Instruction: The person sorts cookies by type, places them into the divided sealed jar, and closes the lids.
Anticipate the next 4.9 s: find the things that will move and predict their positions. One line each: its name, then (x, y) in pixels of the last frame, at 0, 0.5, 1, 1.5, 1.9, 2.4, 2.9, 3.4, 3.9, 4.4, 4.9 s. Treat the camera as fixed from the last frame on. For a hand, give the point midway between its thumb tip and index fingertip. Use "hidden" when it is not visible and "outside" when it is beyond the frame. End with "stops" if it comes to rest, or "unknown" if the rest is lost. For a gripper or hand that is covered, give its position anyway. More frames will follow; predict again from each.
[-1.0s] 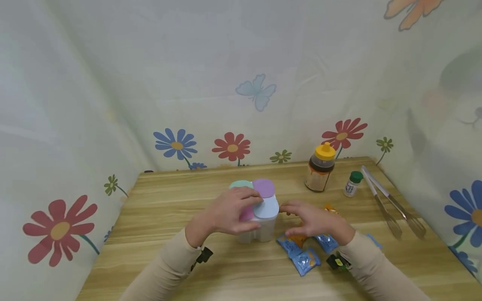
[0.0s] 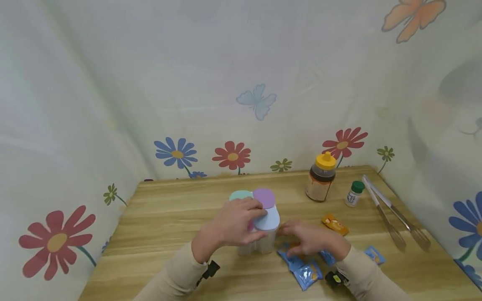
light blue jar lid: (267, 218) (267, 218) (267, 218) (267, 218) (269, 218) (269, 219) (269, 218) (269, 216) (269, 212) (269, 208) (266, 206)
blue cookie packet: (288, 255) (288, 255) (288, 259) (288, 261) (289, 261) (291, 255) (293, 250) (291, 241) (291, 235) (292, 229) (290, 223)
right hand: (275, 241) (276, 245) (278, 252) (280, 256) (281, 255) (284, 246) (286, 241) (287, 234) (290, 229) (292, 223) (291, 218)

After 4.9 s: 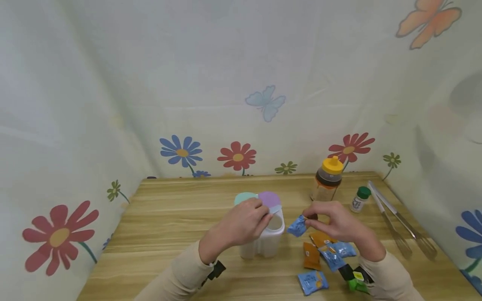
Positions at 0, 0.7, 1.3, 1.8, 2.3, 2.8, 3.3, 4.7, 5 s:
light blue jar lid: (274, 209) (274, 208) (268, 204) stops
blue cookie packet: (297, 227) (292, 218) (281, 215) (275, 217) (273, 224) hidden hidden hidden hidden
left hand: (265, 217) (263, 214) (258, 212) stops
right hand: (298, 221) (292, 212) (281, 206) (277, 211) (272, 220) (276, 224) (279, 224) (286, 239) (290, 242)

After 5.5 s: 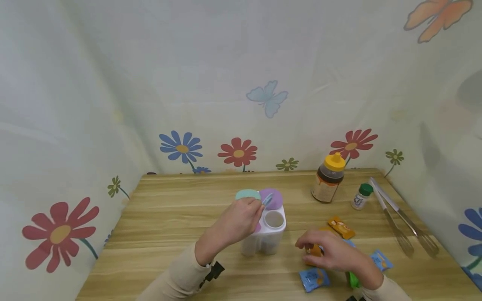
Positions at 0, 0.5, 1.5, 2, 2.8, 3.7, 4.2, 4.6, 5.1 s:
blue cookie packet: (315, 278) (315, 278) (315, 278) (315, 278) (312, 279) (309, 275) (306, 270) (302, 268) (301, 263)
right hand: (294, 249) (295, 258) (299, 267) (300, 271) (299, 273) (298, 271) (296, 266) (295, 261) (296, 257)

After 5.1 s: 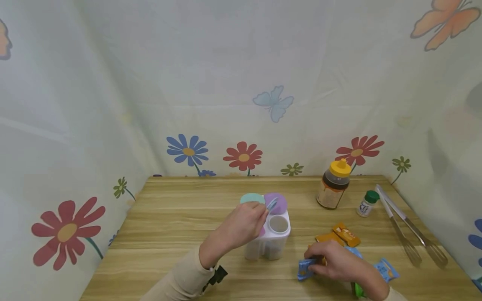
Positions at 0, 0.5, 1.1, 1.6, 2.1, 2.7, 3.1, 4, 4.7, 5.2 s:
blue cookie packet: (307, 268) (305, 263) (303, 255) (301, 249) (301, 243) (298, 237) (296, 234) (287, 223) (279, 219) (278, 223)
right hand: (300, 263) (300, 256) (299, 249) (299, 243) (299, 238) (297, 232) (296, 229) (288, 219) (283, 215) (281, 218)

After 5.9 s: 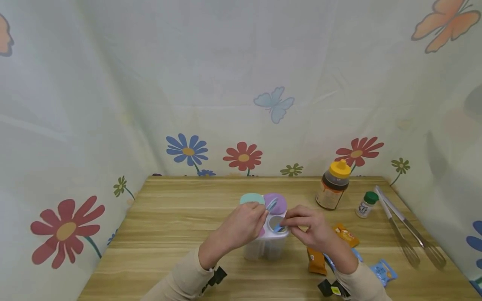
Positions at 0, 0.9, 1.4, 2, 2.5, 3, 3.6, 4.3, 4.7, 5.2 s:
right hand: (281, 223) (283, 226) (287, 220) (292, 222) (298, 226) (306, 229) (315, 231) (323, 236) (322, 242) (322, 246)

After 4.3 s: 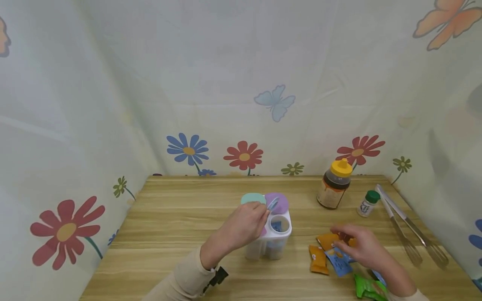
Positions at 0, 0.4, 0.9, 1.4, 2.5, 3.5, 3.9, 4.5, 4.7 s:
blue cookie packet: (340, 263) (340, 263) (340, 263) (340, 263) (340, 267) (336, 250) (333, 245) (328, 239) (325, 236)
right hand: (324, 236) (324, 241) (324, 245) (324, 249) (327, 259) (329, 242) (329, 239) (324, 233) (323, 231)

